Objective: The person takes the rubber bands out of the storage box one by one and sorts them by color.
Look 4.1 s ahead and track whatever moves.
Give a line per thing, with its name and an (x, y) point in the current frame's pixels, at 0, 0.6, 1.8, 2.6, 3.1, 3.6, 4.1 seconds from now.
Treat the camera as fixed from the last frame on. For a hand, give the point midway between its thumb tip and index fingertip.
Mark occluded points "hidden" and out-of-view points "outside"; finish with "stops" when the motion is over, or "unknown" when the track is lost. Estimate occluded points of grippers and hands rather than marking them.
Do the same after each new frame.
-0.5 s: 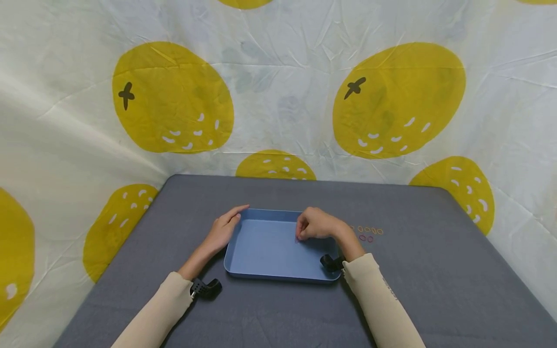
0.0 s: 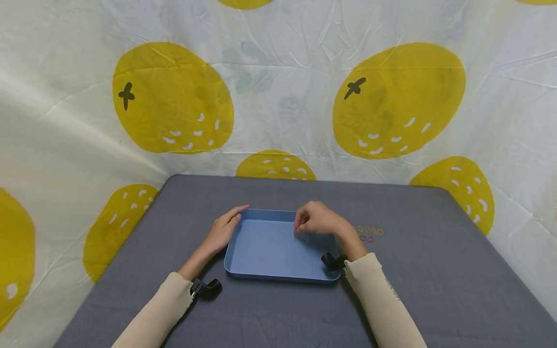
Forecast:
small pink rubber band: (296, 232) (299, 228) (344, 227) (374, 236) (379, 240) (379, 240) hidden
right hand: (302, 232) (306, 227) (352, 227) (384, 236) (389, 241) (389, 241) unknown

